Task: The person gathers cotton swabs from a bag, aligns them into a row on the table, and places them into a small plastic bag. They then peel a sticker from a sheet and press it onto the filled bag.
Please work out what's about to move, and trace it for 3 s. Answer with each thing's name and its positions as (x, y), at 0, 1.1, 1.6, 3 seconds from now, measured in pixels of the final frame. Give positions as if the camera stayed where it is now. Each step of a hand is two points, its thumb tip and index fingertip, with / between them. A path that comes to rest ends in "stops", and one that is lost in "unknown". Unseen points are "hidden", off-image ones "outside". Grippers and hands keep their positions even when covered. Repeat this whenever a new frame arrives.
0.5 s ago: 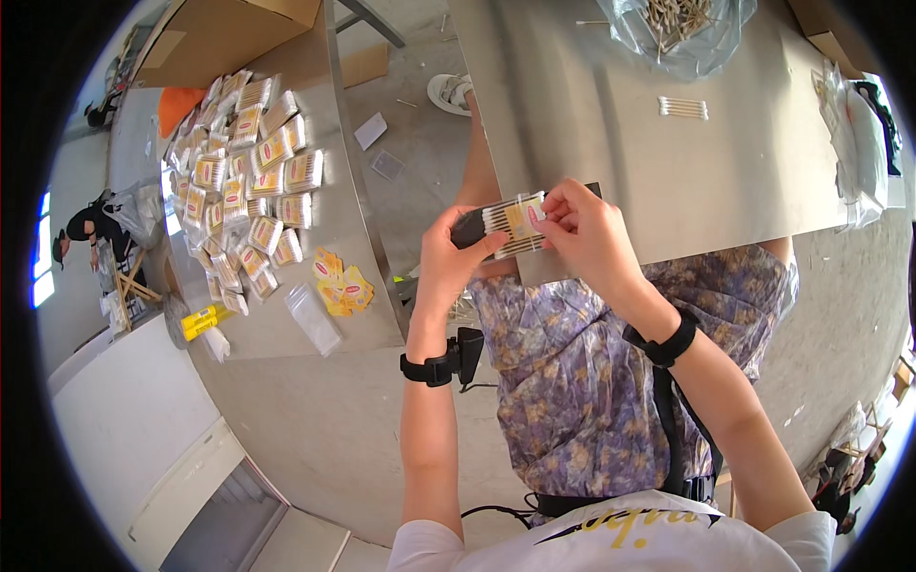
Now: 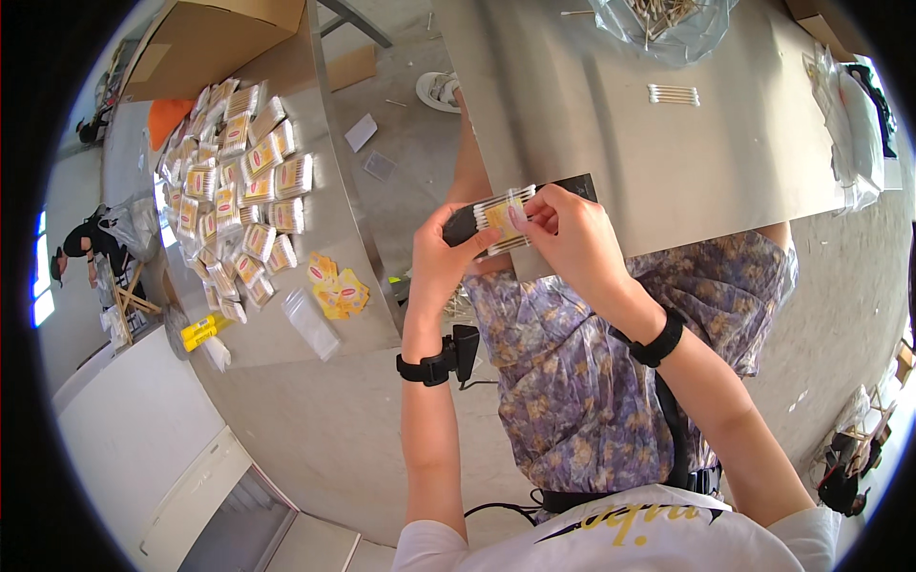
small row of cotton swabs: (674, 96) (675, 94) (655, 145) hidden
left hand: (499, 232)/(481, 218) (471, 186)/(435, 149) (662, 14)/outside (662, 186)/(674, 130)
right hand: (522, 220)/(536, 213) (679, 107)/(684, 73) (665, 155)/(663, 134) (685, 167)/(694, 118)

